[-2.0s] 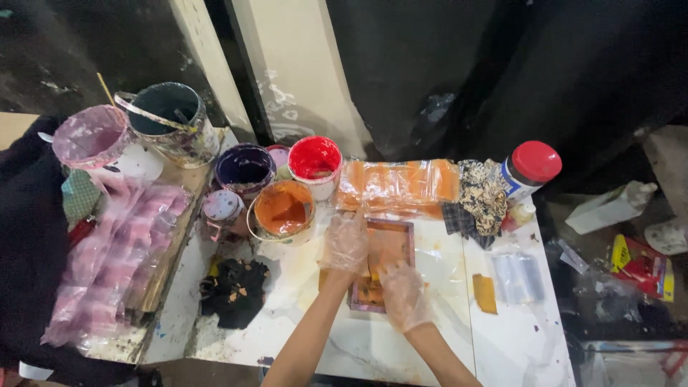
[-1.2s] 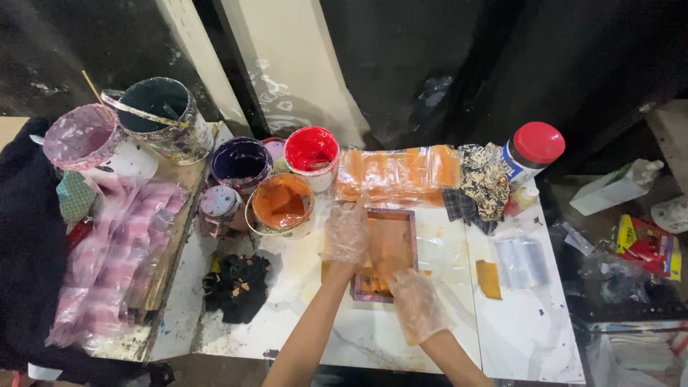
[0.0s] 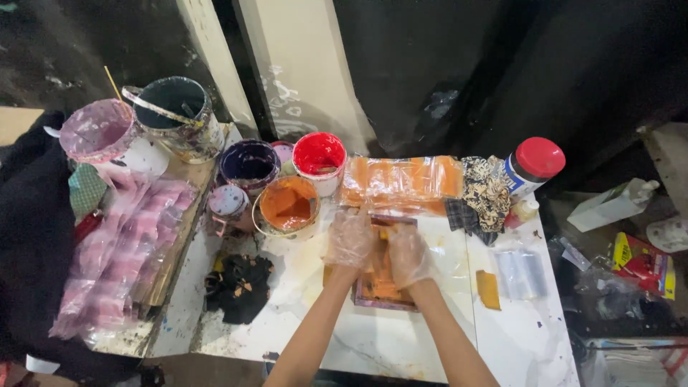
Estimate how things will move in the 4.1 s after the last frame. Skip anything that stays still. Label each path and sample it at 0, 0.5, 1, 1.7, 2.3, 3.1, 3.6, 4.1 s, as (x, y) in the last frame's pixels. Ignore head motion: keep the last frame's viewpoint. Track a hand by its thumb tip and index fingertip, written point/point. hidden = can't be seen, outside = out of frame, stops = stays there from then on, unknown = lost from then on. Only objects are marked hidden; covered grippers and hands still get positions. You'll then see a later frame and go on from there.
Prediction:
small yellow squeegee: (385, 234) (385, 269) (385, 272) (384, 250) (386, 239) (386, 243) (390, 267) (385, 277)
left hand: (366, 216)/(368, 215) (367, 220)/(368, 217) (369, 216)/(372, 214) (367, 221)/(371, 214) (368, 222)/(371, 210) (368, 227)/(370, 210) (375, 231)/(371, 213) (369, 221)/(367, 208)
right hand: (390, 238)/(387, 237) (397, 269)/(391, 264) (396, 275)/(389, 269) (392, 254)/(387, 249) (389, 245)/(389, 246) (398, 249)/(391, 248) (399, 265)/(405, 261) (403, 280)/(389, 266)

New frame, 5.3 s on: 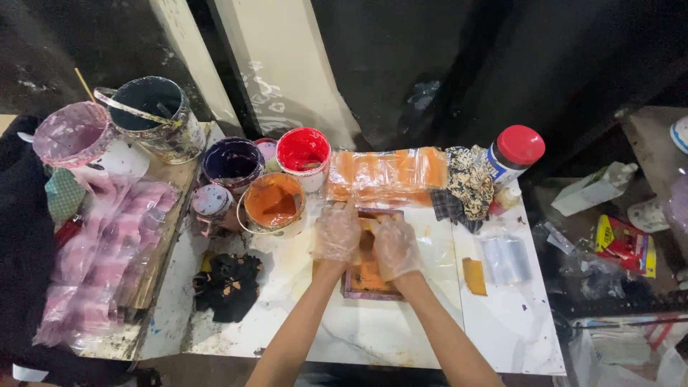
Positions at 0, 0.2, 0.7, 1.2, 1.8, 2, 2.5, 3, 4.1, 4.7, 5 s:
small yellow squeegee: (369, 226) (370, 241) (367, 230) (370, 280) (373, 266) (375, 274) (368, 237) (376, 247) (378, 215) stops
left hand: (351, 211)/(353, 210) (352, 211)/(355, 211) (352, 210)/(353, 207) (352, 206)/(351, 202) (353, 206)/(352, 201) (353, 206)/(352, 201) (354, 206)/(352, 199) (354, 206)/(351, 197) (356, 207)/(350, 195) (351, 209)/(351, 204) (335, 210)/(338, 210)
right hand: (378, 239)/(365, 234) (385, 254)/(374, 249) (377, 241)/(370, 241) (389, 291)/(380, 284) (387, 270)/(375, 264) (389, 275)/(375, 266) (377, 250)/(369, 241) (387, 268)/(380, 269) (384, 211)/(378, 204) (401, 245)/(403, 248) (400, 249)/(404, 251)

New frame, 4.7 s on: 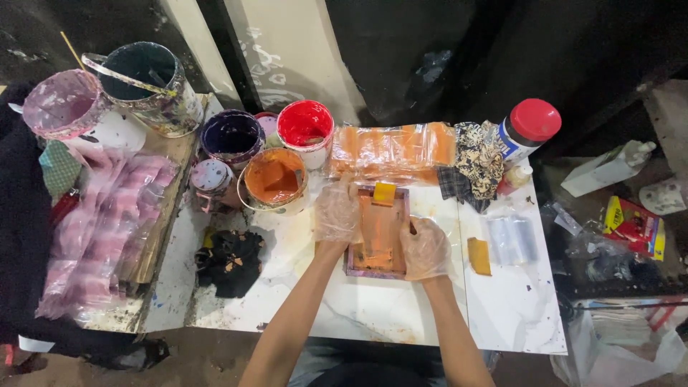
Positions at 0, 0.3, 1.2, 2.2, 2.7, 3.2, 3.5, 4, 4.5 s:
small wooden screen-printing frame: (378, 231) (378, 230) (378, 229) (392, 222) (439, 216) (435, 219) (437, 220) (410, 232) (428, 224)
clear plastic strip with orange printed stripes: hidden hidden (340, 231) (350, 236) (365, 233) (368, 233) (367, 233) (367, 234) (374, 234)
left hand: (355, 184)/(354, 180) (338, 186)/(341, 186) (331, 210)/(338, 202) (337, 216)/(335, 198) (340, 217)/(334, 202) (339, 217)/(329, 206) (333, 220)/(328, 223) (331, 216)/(332, 213) (330, 215)/(329, 215)
right hand: (405, 223)/(407, 226) (404, 226)/(408, 228) (403, 229)/(406, 230) (416, 222)/(420, 217) (464, 222)/(470, 215) (460, 226)/(465, 219) (464, 227)/(469, 221) (436, 235)/(439, 228) (454, 227)/(458, 223)

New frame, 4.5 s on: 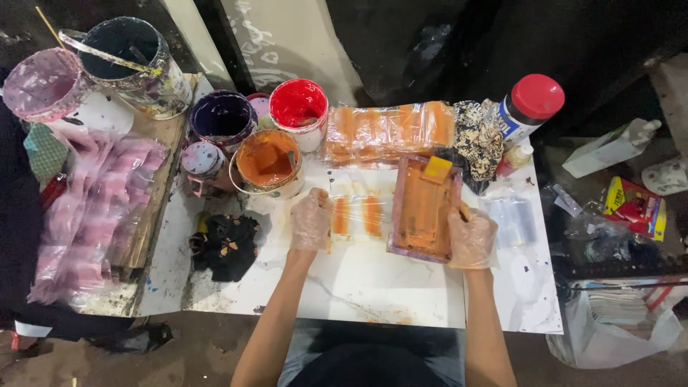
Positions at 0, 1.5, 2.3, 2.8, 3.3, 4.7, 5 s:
small wooden screen-printing frame: (426, 207) (400, 215) stops
small yellow squeegee: (436, 170) (436, 170) (436, 170) (436, 170) (418, 168) (422, 169) (424, 162)
clear plastic strip with orange printed stripes: (364, 216) (362, 210) (367, 212) (377, 201) (377, 201) (368, 205) (368, 206)
left hand: (326, 200)/(325, 199) (326, 204)/(318, 195) (322, 203)/(315, 195) (364, 186)/(367, 181) (382, 178)/(383, 166) (353, 182)/(359, 178) (355, 194)/(358, 190)
right hand: (451, 210)/(456, 206) (427, 217)/(432, 214) (429, 210)/(429, 213) (448, 184)/(447, 173) (414, 173)/(406, 168) (412, 188)/(414, 184) (411, 176)/(413, 173)

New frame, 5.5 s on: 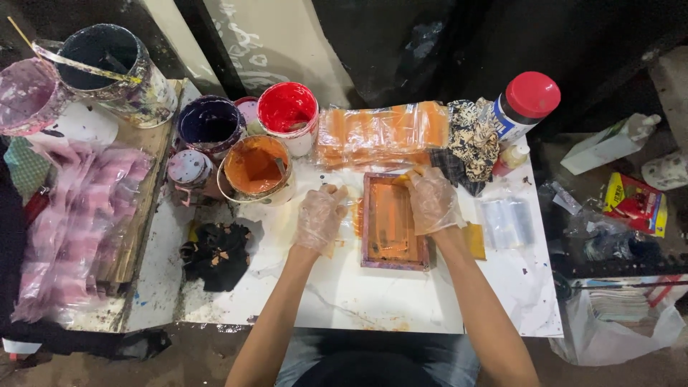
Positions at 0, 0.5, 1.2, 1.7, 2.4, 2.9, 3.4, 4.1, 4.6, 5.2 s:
small yellow squeegee: (406, 178) (407, 178) (392, 207) (397, 210) (394, 249) (387, 207) (393, 198) (389, 194) (385, 236) (384, 215)
clear plastic strip with orange printed stripes: (356, 218) (356, 218) (325, 219) stops
left hand: (345, 209)/(348, 195) (344, 207)/(349, 196) (375, 176)/(372, 181) (371, 175)/(369, 188) (363, 183)/(366, 188) (368, 181)/(368, 185) (368, 179)/(367, 184) (373, 172)/(369, 181) stops
right hand: (406, 182)/(407, 177) (409, 183)/(409, 177) (390, 200)/(386, 190) (403, 209)/(397, 203) (405, 255)/(391, 242) (393, 212)/(392, 214) (394, 201)/(396, 206) (394, 202)/(395, 202) (397, 248)/(394, 248) (394, 224)/(388, 224)

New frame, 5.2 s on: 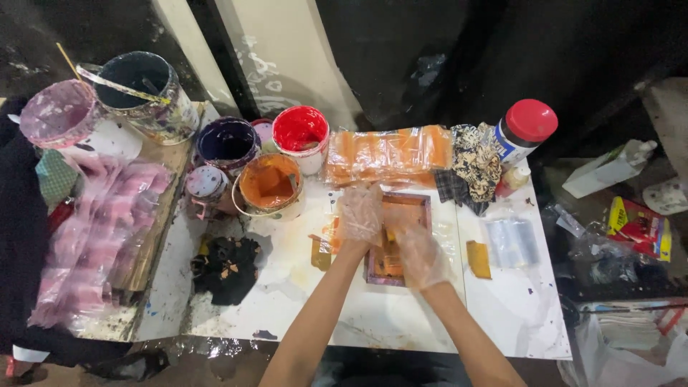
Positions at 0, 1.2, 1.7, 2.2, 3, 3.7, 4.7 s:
small yellow squeegee: (391, 233) (400, 249) (396, 260) (399, 210) (396, 214) (397, 209) (397, 250)
right hand: (401, 242)/(395, 242) (405, 248)/(407, 241) (402, 262)/(396, 256) (405, 217)/(402, 216) (399, 220)/(395, 219) (398, 213)/(394, 213) (406, 258)/(398, 249)

